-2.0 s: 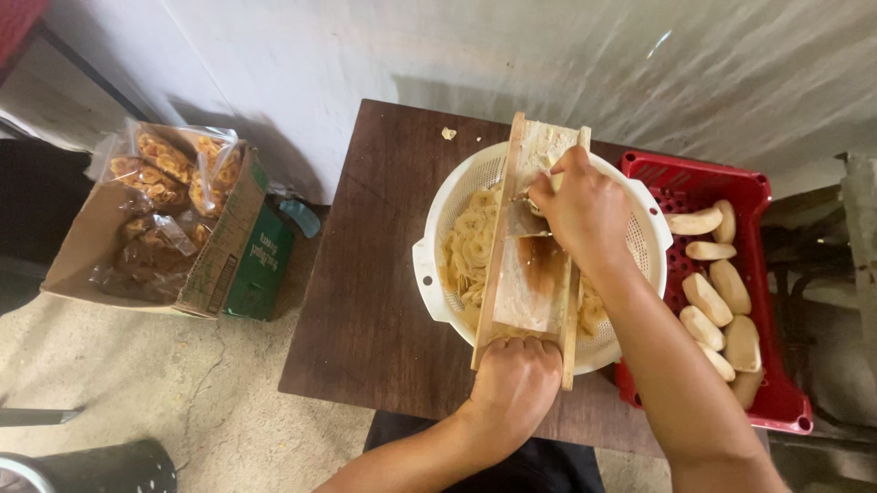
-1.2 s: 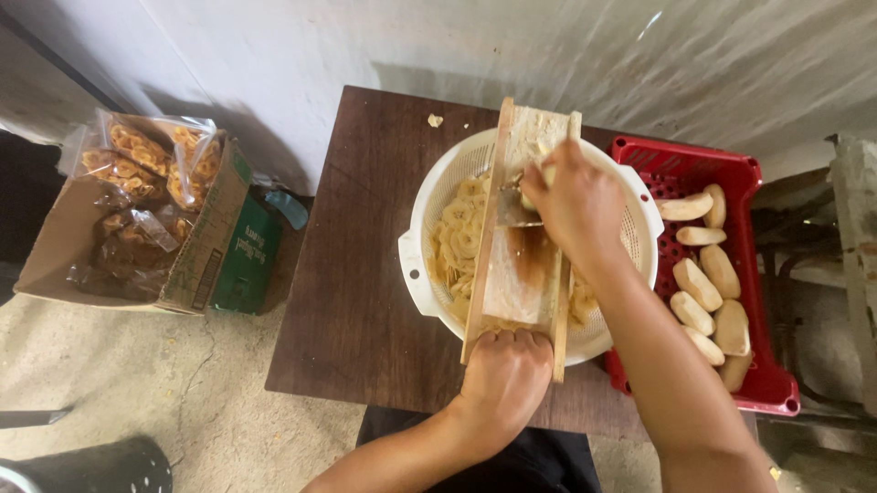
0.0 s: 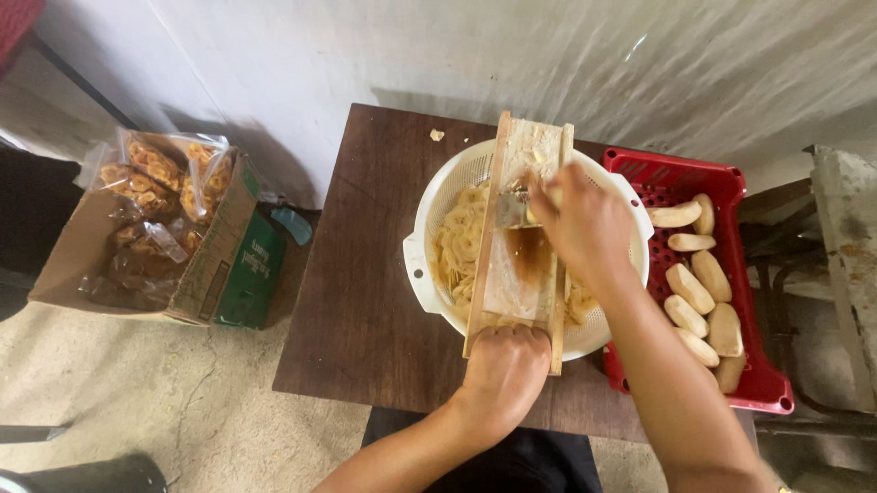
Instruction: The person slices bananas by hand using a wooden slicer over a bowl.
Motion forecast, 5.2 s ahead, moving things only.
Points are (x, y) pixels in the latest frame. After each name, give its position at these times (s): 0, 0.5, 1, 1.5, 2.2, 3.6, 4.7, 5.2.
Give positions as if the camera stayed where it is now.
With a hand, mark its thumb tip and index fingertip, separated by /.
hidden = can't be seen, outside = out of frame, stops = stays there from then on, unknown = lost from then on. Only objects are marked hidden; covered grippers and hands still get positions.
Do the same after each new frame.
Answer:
peeled banana: (544, 204) (535, 189) (546, 263) (548, 174) (538, 192) (548, 246) hidden hidden
right hand: (531, 193)/(554, 189) (523, 175)/(547, 173) (526, 259)/(550, 257) (533, 163)/(555, 161) (533, 173)/(556, 182) (537, 231)/(557, 237) (537, 160)/(561, 160) (525, 241)/(549, 247)

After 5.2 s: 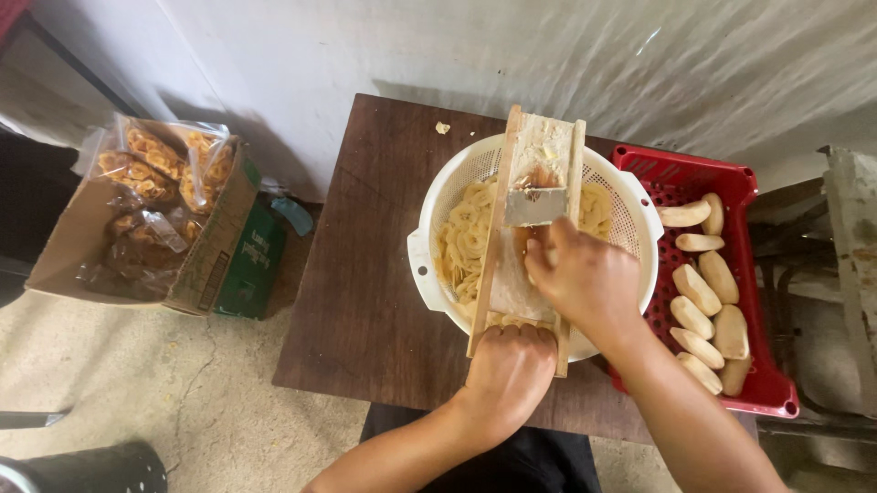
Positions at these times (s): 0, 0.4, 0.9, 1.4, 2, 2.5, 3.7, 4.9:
peeled banana: hidden hidden hidden hidden (567, 216) (544, 252) (538, 203) (551, 222)
right hand: (533, 241)/(557, 248) (552, 148)/(568, 158) (543, 229)/(565, 234) (538, 159)/(570, 162) (573, 233)/(579, 203) (550, 277)/(551, 242) (555, 221)/(549, 192) (560, 234)/(560, 209)

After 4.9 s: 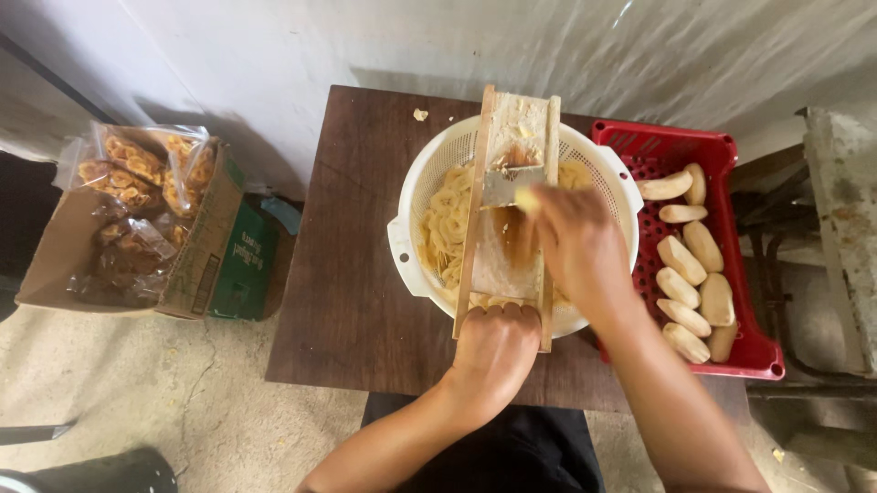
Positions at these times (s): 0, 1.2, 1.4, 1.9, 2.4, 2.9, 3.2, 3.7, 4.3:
peeled banana: (526, 200) (499, 195) (500, 159) (510, 236) (506, 169) (505, 193) (501, 153) (502, 196) (510, 229)
right hand: (535, 212)/(534, 186) (515, 206)/(507, 187) (511, 172)/(502, 151) (527, 259)/(522, 230) (512, 179)/(509, 152) (517, 208)/(511, 189) (511, 163)/(507, 143) (516, 204)/(510, 188) (521, 244)/(518, 223)

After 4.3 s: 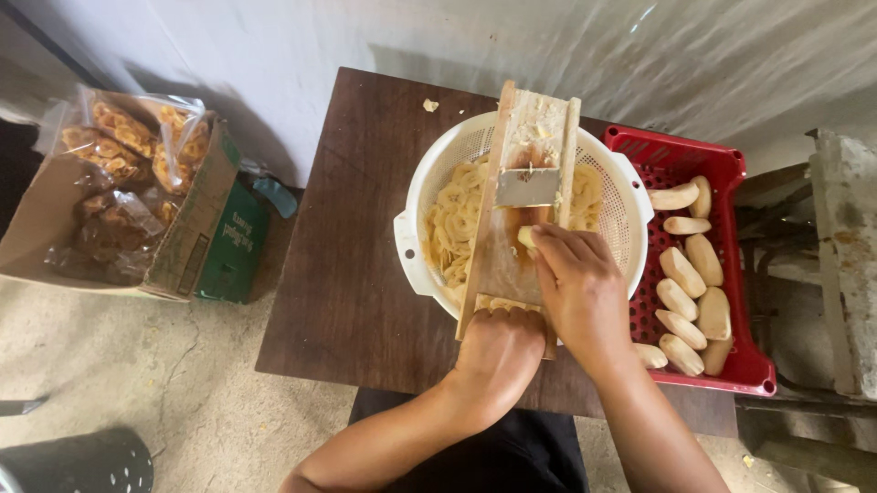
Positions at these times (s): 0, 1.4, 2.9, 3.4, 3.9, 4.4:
peeled banana: (528, 237) (533, 170) (535, 155) (532, 197) (535, 223) (534, 155)
right hand: (538, 254)/(537, 231) (542, 183)/(540, 161) (537, 163)/(538, 159) (547, 205)/(543, 203) (542, 236)/(543, 224) (543, 162)/(540, 156)

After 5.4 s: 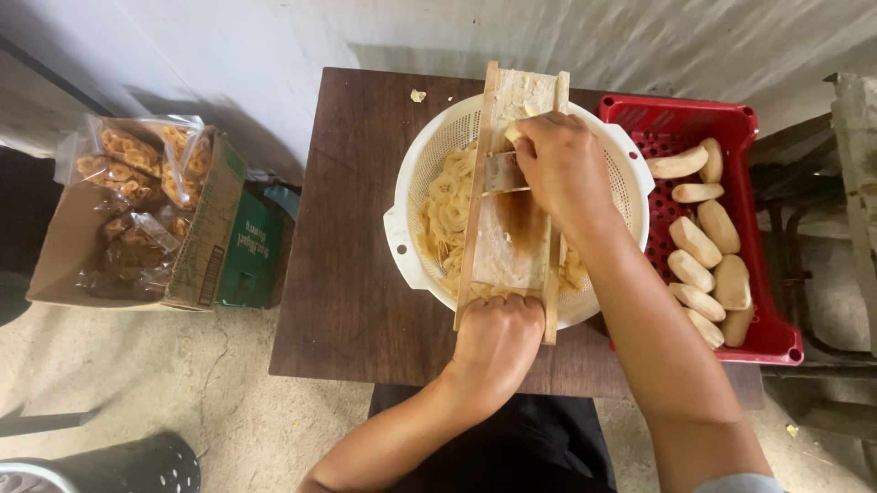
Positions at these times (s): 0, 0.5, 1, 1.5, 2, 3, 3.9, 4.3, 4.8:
peeled banana: (514, 134) (516, 184) (519, 200) (509, 141) (516, 238) (516, 220) (516, 234) (513, 146) (534, 201)
right hand: (524, 144)/(522, 133) (532, 193)/(524, 186) (529, 208)/(529, 197) (527, 150)/(519, 147) (530, 258)/(524, 239) (526, 239)/(521, 223) (524, 252)/(519, 238) (521, 149)/(519, 143) (547, 206)/(544, 189)

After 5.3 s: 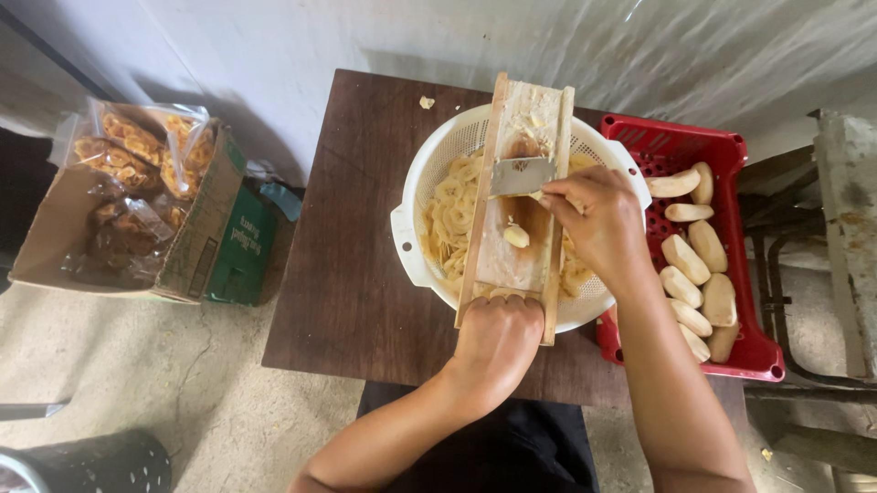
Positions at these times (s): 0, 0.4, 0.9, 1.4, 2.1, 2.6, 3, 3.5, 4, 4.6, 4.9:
right hand: (547, 201)/(550, 186) (539, 198)/(548, 190) (535, 191)/(550, 184) (530, 187)/(539, 178) (534, 184)/(540, 178) (538, 205)/(546, 198) (534, 191)/(544, 194) (529, 193)/(537, 185) (534, 182)/(541, 174) (577, 167)/(562, 149) (520, 257)/(513, 226)

